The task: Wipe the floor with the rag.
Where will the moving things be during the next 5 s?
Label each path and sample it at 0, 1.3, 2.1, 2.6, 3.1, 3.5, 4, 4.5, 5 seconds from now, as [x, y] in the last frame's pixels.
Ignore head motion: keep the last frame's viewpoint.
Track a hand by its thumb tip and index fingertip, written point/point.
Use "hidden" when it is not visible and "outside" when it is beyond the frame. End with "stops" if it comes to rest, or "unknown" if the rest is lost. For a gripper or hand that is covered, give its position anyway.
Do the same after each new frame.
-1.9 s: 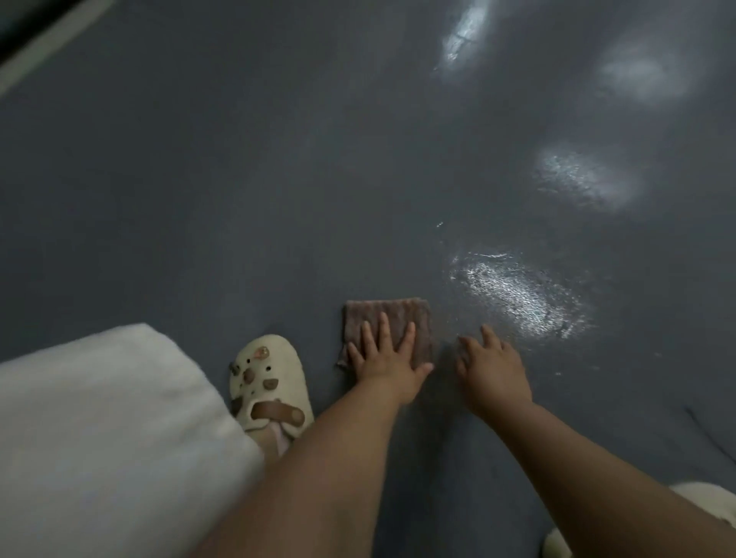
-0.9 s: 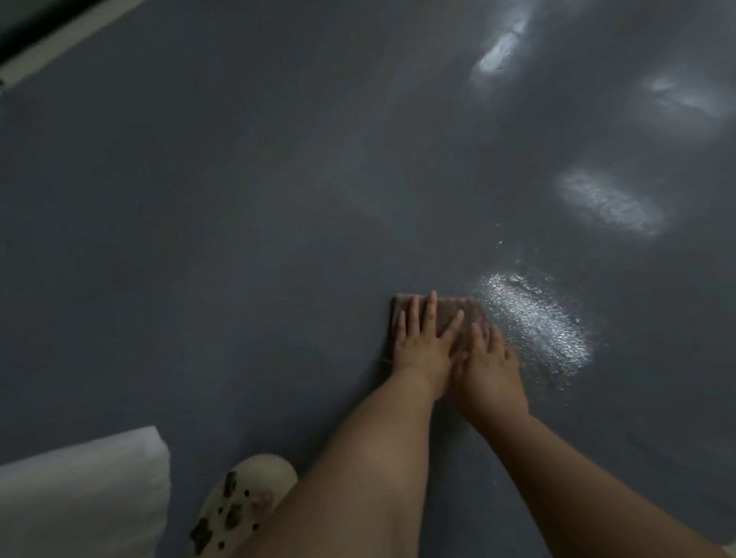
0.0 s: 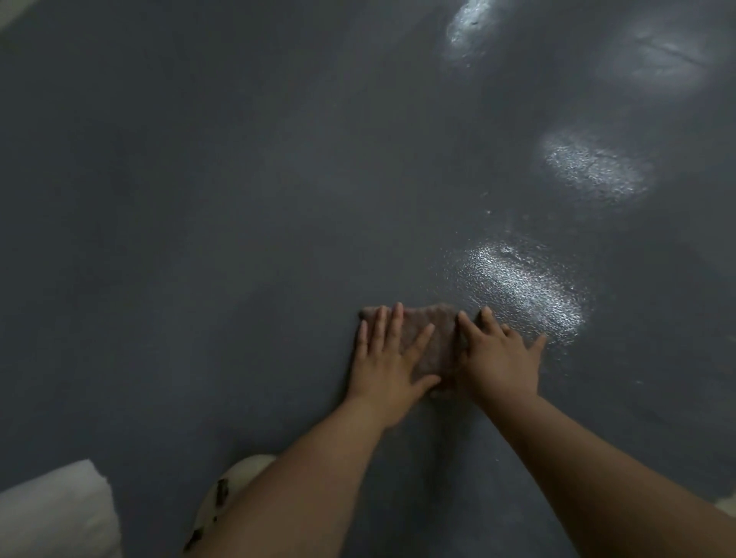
brown cloth rag: [412, 347] [460, 338] [486, 383] [578, 359] [593, 344] [508, 416] [664, 399] [617, 475] [633, 336]
left hand: [432, 374]/[415, 332] [418, 341]/[421, 279] [432, 382]/[431, 301] [430, 391]/[432, 302] [430, 391]/[431, 301] [429, 391]/[430, 303] [489, 400]/[518, 343] [562, 418]/[590, 361] [595, 409]/[606, 309]
right hand: [462, 338]/[461, 304] [408, 352]/[415, 316] [443, 401]/[443, 365] [530, 350]/[546, 317] [552, 339]/[562, 304] [459, 434]/[468, 393] [615, 384]/[638, 350] [555, 467]/[573, 428] [584, 343]/[590, 305]

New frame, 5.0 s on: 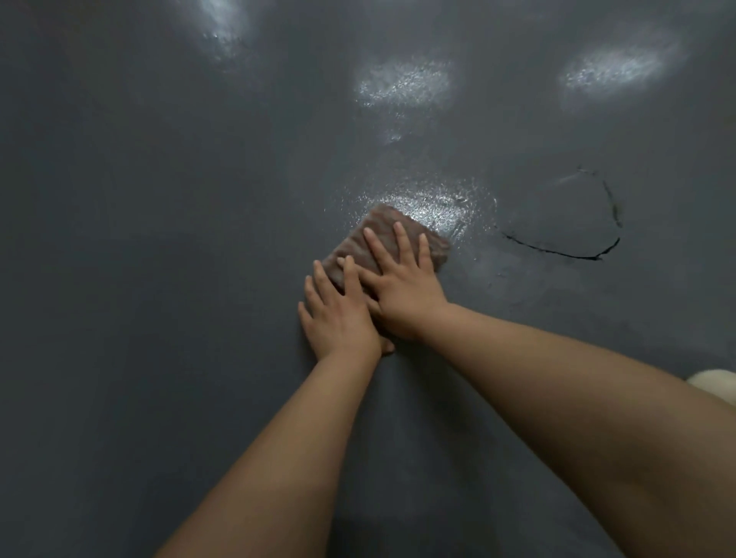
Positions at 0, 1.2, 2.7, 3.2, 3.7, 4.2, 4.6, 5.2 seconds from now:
brown cloth rag: [385, 255] [412, 295] [469, 301] [549, 288] [593, 302] [472, 369] [572, 325] [459, 343]
left hand: [392, 339]/[343, 250] [412, 385]/[354, 301] [416, 391]/[374, 301] [416, 392]/[372, 302] [416, 392]/[373, 302] [412, 388]/[372, 302] [415, 392]/[372, 301] [512, 347]/[483, 297]
right hand: [352, 289]/[340, 251] [405, 342]/[390, 316] [446, 342]/[433, 317] [509, 304]/[508, 273] [560, 320]/[557, 294] [490, 425]/[455, 397] [538, 349]/[529, 309] [556, 358]/[565, 314]

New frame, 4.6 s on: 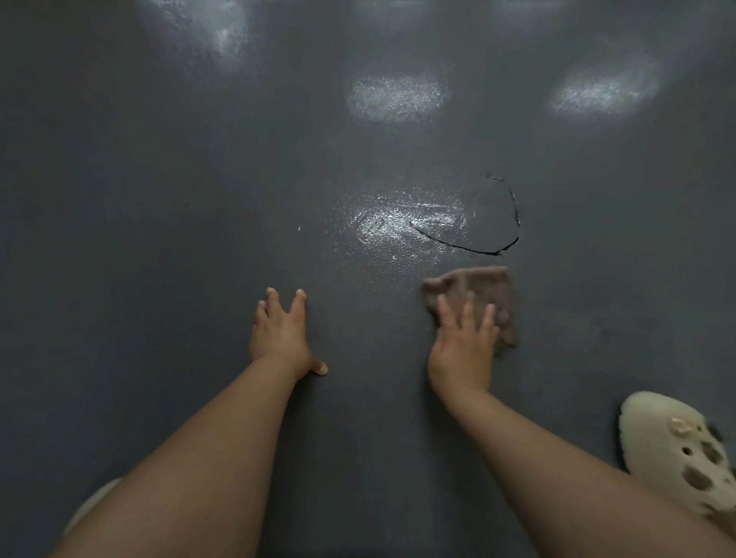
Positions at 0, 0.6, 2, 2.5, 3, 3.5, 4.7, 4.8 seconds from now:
brown cloth rag: [473, 311] [370, 323] [359, 308] [517, 357] [525, 362] [527, 361] [591, 245] [589, 306]
left hand: [329, 365]/[297, 284] [416, 327]/[394, 283] [387, 297]/[356, 270] [553, 412]/[554, 357] [516, 436]/[506, 409] [467, 336]/[473, 326] [478, 305]/[474, 285] [501, 348]/[488, 334]
right hand: [443, 331]/[439, 296] [457, 340]/[469, 301] [513, 342]/[496, 316] [587, 333]/[571, 311] [554, 378]/[557, 370] [555, 325]/[547, 303] [717, 240]/[691, 234] [709, 268]/[699, 271]

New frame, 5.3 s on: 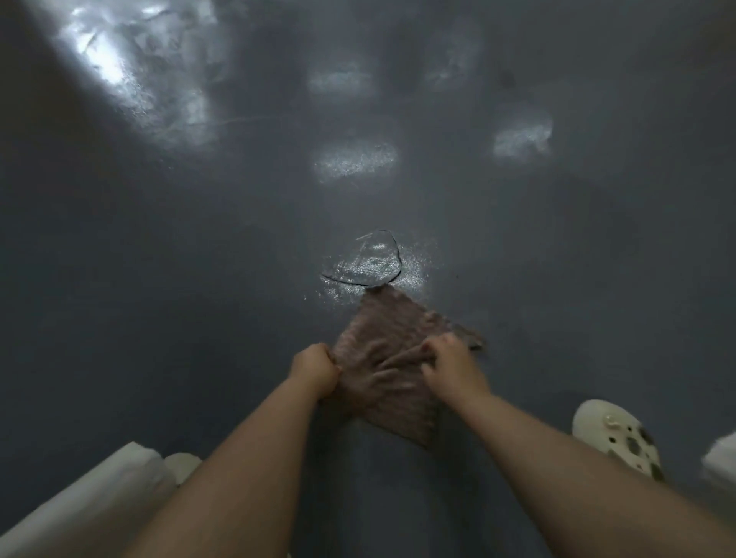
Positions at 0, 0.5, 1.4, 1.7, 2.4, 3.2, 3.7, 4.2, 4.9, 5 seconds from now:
brown cloth rag: [397, 364] [393, 364] [402, 340] [385, 328] [389, 316] [431, 362] [484, 324] [488, 361] [536, 404] [547, 377]
left hand: [336, 364]/[332, 364] [315, 384]/[311, 371] [449, 393]/[439, 374] [392, 347]/[392, 353] [371, 378]/[346, 312] [385, 387]/[366, 319] [386, 389]/[367, 319] [390, 383]/[417, 313] [489, 371]/[511, 308] [493, 373]/[516, 305]
right hand: [424, 360]/[420, 345] [417, 430]/[413, 426] [459, 345]/[465, 344] [415, 309]/[420, 308] [360, 333]/[358, 304] [402, 391]/[399, 357] [445, 329]/[457, 305] [456, 373]/[461, 345] [498, 392]/[514, 375] [511, 370]/[524, 355]

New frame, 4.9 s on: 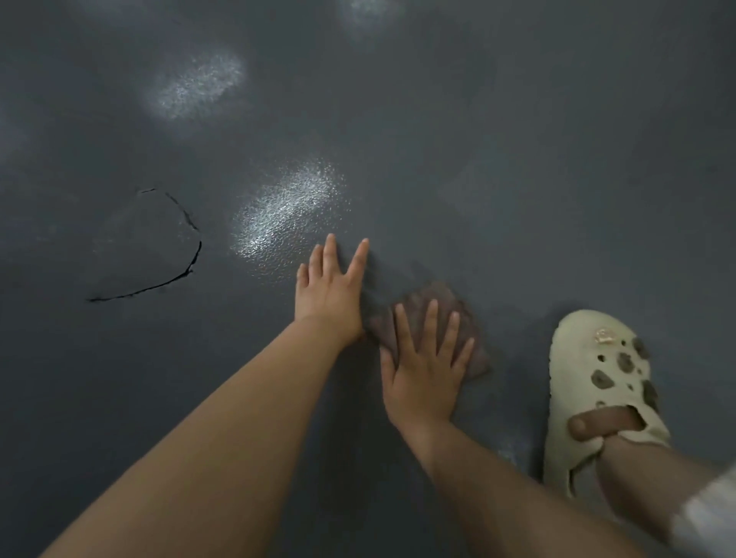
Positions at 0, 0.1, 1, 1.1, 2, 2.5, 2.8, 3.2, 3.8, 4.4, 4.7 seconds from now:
brown cloth rag: [430, 336] [435, 296] [475, 152] [484, 168] [499, 212] [466, 304] [477, 276] [533, 323] [540, 269] [537, 271] [550, 290]
left hand: [365, 323]/[362, 233] [370, 324]/[366, 225] [385, 317]/[375, 227] [386, 317]/[375, 226] [390, 319]/[382, 241] [421, 395]/[400, 310] [439, 432]/[412, 337] [432, 430]/[410, 337] stops
right hand: [384, 344]/[399, 311] [391, 309]/[404, 279] [437, 158]/[452, 125] [444, 167]/[467, 137] [458, 219]/[479, 183] [424, 312]/[439, 287] [440, 298]/[443, 255] [486, 326]/[503, 296] [503, 281]/[515, 244] [495, 280]/[508, 240] [505, 302]/[520, 269]

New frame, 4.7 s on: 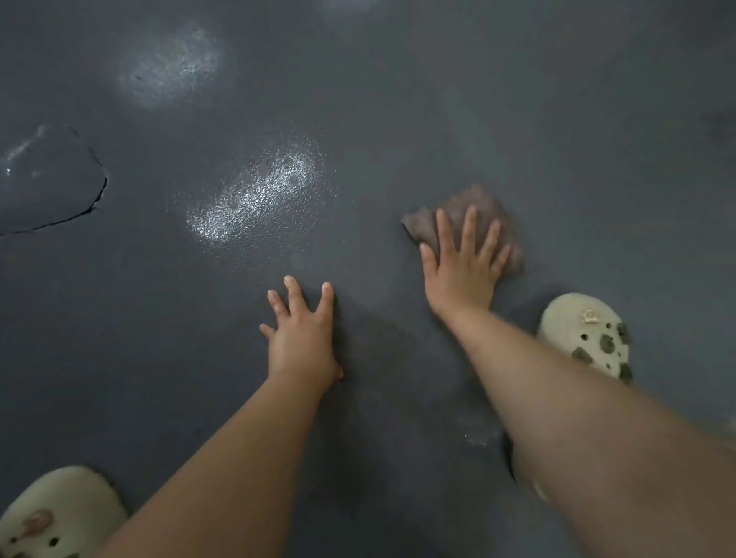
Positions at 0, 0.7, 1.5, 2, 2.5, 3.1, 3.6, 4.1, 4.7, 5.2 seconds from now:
brown cloth rag: [465, 235] [405, 249] [305, 225] [205, 213] [78, 330] [232, 326] [425, 298] [260, 383] [238, 462] [253, 390]
left hand: [341, 369]/[323, 278] [314, 368]/[286, 286] [216, 384]/[144, 306] [155, 386]/[88, 349] [139, 430]/[52, 415] [182, 434]/[130, 390] [280, 467]/[266, 384] [219, 495]/[182, 424] outside/[182, 467] [277, 444]/[260, 374]
right hand: [420, 246]/[439, 215] [354, 252]/[374, 213] [273, 248]/[272, 207] [153, 239]/[151, 197] [52, 389]/[23, 361] [188, 368]/[179, 325] [393, 317]/[400, 279] [249, 429]/[236, 387] [247, 491]/[245, 430] [285, 401]/[291, 359]

